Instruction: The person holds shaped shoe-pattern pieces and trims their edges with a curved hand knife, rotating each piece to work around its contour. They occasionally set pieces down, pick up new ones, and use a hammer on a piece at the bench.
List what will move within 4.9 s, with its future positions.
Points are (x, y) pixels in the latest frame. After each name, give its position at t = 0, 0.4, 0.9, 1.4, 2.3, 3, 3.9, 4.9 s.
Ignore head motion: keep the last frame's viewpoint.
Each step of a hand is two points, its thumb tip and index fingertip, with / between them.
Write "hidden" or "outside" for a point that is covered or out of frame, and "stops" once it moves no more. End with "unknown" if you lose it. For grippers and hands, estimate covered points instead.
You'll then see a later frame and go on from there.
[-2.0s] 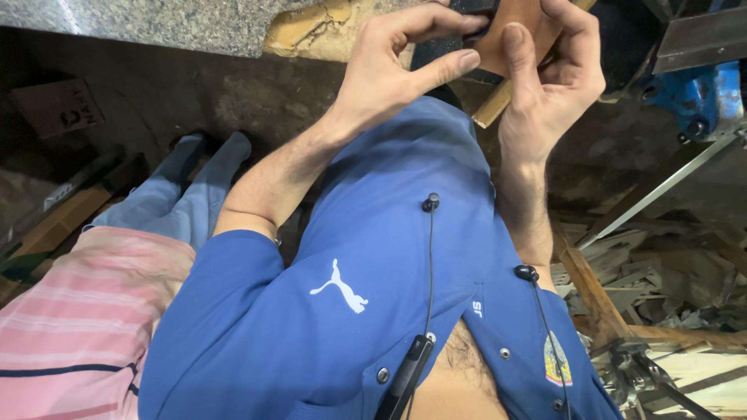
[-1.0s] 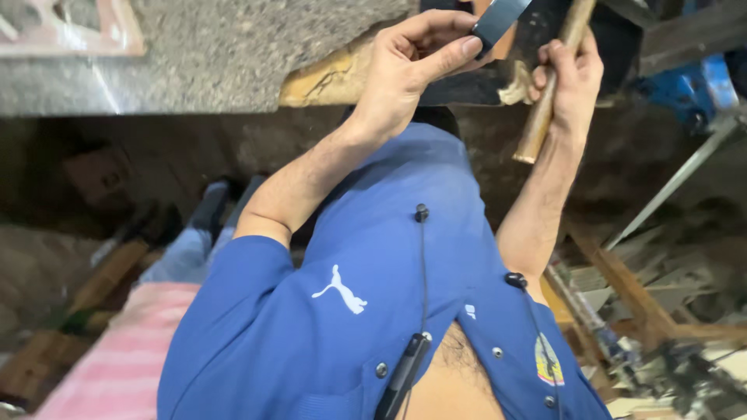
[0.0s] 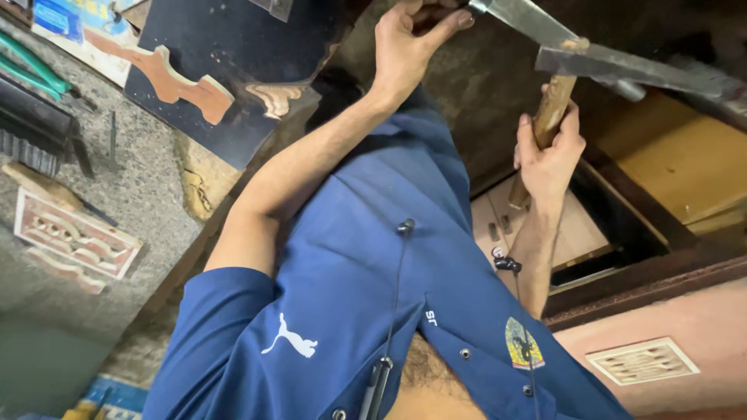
brown shaped wooden pattern piece: (163, 73) (163, 73) (163, 73) (163, 73) (163, 73) (163, 73) (92, 58) (161, 59)
bent steel blade strip: (481, 6) hidden hidden hidden outside (158, 110) (81, 104) (138, 104)
wooden-handled hammer: (560, 93) (533, 61) (528, 48) (529, 30) (548, 36) (240, 45) hidden (133, 199)
right hand: (525, 115)/(547, 88) (511, 92)/(543, 65) (502, 74)/(523, 48) (505, 60)/(533, 27) (530, 66)/(587, 20) (296, 39)/outside (151, 80)/(137, 43) (208, 79)/(190, 37)

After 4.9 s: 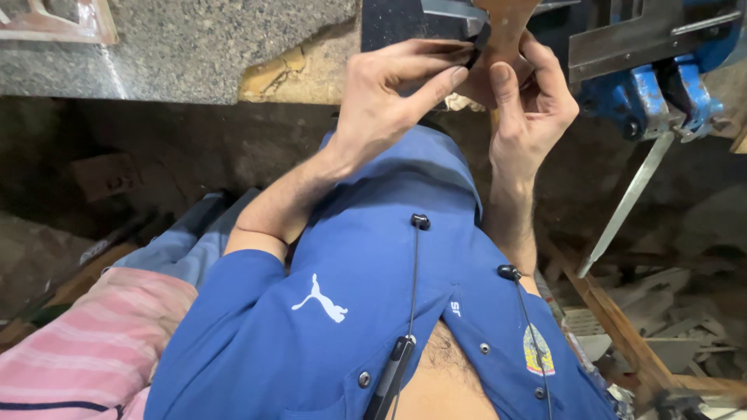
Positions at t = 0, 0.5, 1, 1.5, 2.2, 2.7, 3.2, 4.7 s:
brown shaped wooden pattern piece: (508, 23) (519, 24) (519, 1) (521, 16) (513, 46) (508, 50) (515, 38) (434, 55)
bent steel blade strip: (476, 29) (486, 34) (479, 24) (486, 36) (485, 58) (482, 62) (482, 61) (420, 27)
left hand: (458, 77)/(465, 59) (463, 78)/(471, 57) (453, 69)/(460, 53) (456, 81)/(472, 63) (453, 97)/(466, 76) (452, 108)/(458, 90) (456, 117)/(470, 97) (409, 39)/(415, 17)
right hand: (499, 66)/(522, 33) (503, 73)/(529, 37) (506, 66)/(529, 31) (504, 75)/(528, 40) (507, 88)/(531, 54) (507, 92)/(526, 59) (508, 96)/(529, 64) (444, 55)/(452, 36)

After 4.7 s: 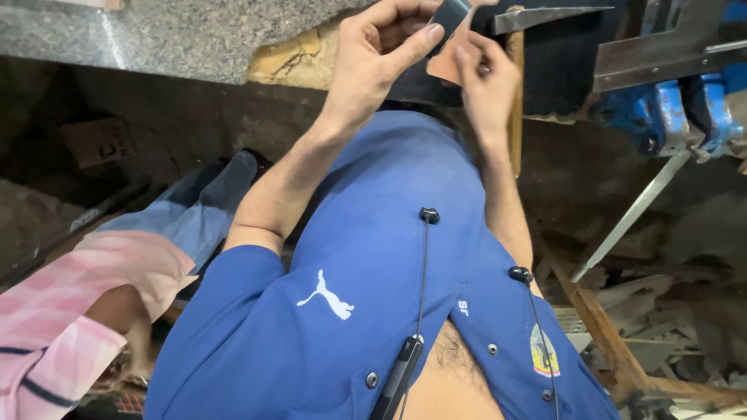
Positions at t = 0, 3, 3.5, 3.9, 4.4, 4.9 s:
brown shaped wooden pattern piece: (455, 49) outside outside outside outside outside
bent steel blade strip: (448, 21) hidden hidden hidden outside outside
wooden-handled hammer: (515, 70) hidden hidden outside outside (511, 121)
right hand: (464, 49)/(474, 29) outside outside outside (461, 32)/outside outside

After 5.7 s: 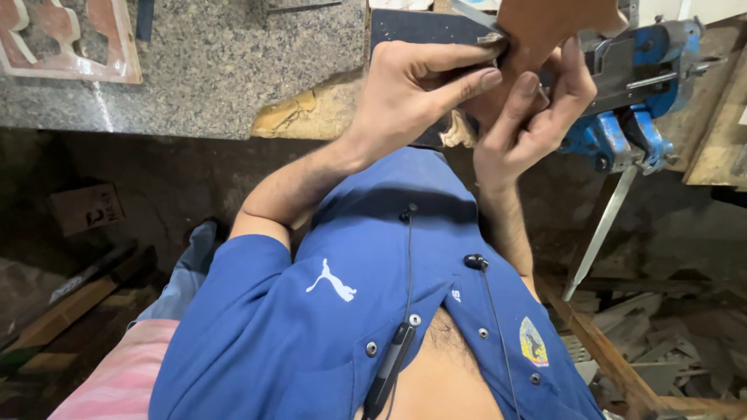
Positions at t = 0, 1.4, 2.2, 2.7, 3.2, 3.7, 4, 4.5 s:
brown shaped wooden pattern piece: (543, 26) (569, 42) (567, 47) (528, 55) (492, 126) (503, 132) (509, 140) (508, 144)
bent steel blade strip: (495, 35) (519, 52) (513, 57) (492, 39) (482, 93) (478, 117) (488, 129) (496, 125)
left hand: (487, 80)/(498, 46) (499, 97)/(518, 59) (500, 99)/(517, 64) (489, 70)/(504, 52) (484, 98)/(501, 44) (509, 89)/(498, 72) (508, 98)/(505, 81) (485, 104)/(495, 66)
right hand: (528, 83)/(571, 51) (549, 101)/(587, 72) (545, 103)/(585, 73) (494, 101)/(536, 60) (529, 96)/(511, 97) (567, 74)/(525, 92) (573, 95)/(536, 111) (567, 99)/(535, 108)

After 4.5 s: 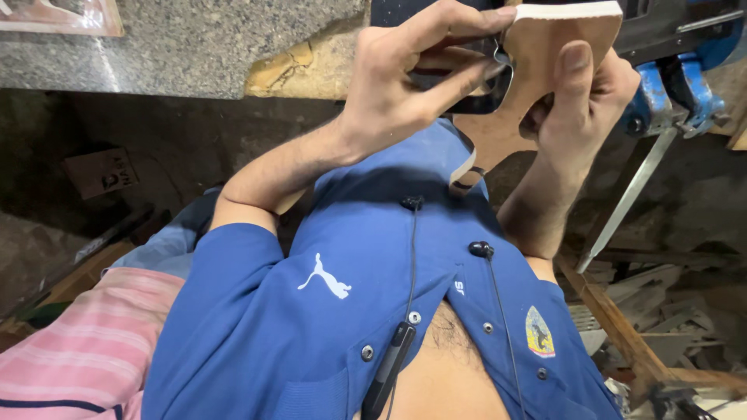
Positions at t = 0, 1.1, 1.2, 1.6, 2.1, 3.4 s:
brown shaped wooden pattern piece: (514, 114) (511, 113) (512, 111) (510, 111) (502, 115) (434, 43)
bent steel blade strip: (496, 93) (501, 86) (502, 88) (496, 44) (491, 32) (434, 34)
left hand: (485, 68)/(496, 21) (508, 66)/(508, 8) (510, 65)/(508, 3) (511, 73)/outside (509, 78)/(513, 16) (409, 5)/(412, 11)
right hand: (585, 60)/(548, 70) (585, 61)/(548, 66) (589, 59)/(548, 66) (582, 59)/(542, 59) (582, 65)/(541, 70) outside

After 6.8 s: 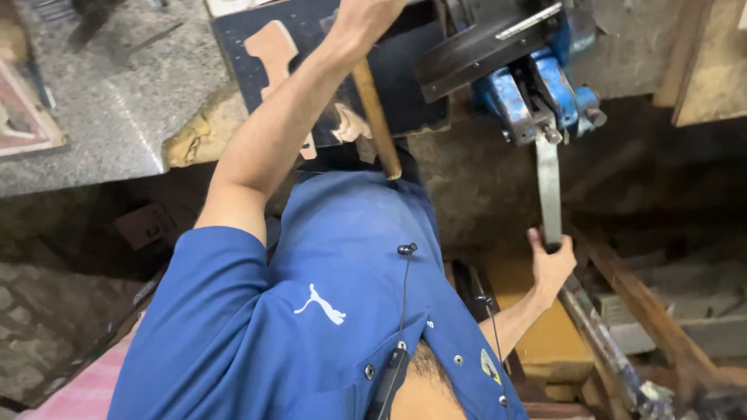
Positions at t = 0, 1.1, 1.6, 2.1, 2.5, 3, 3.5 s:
brown shaped wooden pattern piece: (278, 76) (278, 76) (278, 76) (285, 81) (313, 59) (312, 109) (315, 43)
bent steel blade strip: hidden hidden (237, 105) (226, 75) (220, 70) (221, 64) hidden
long steel lever of blue bending tool: (549, 192) (494, 213) stops
left hand: outside/(382, 1) (201, 86)/(213, 94) (207, 109)/(228, 93) (206, 74)/(202, 49) (201, 68)/(203, 38) (216, 63)/(218, 41) (183, 55)/(198, 55)
right hand: (533, 231)/(551, 234) outside (264, 105)/(251, 84) (275, 82)/(287, 59) (311, 85)/(319, 52) (306, 104)/(313, 55) (291, 76)/(300, 20)

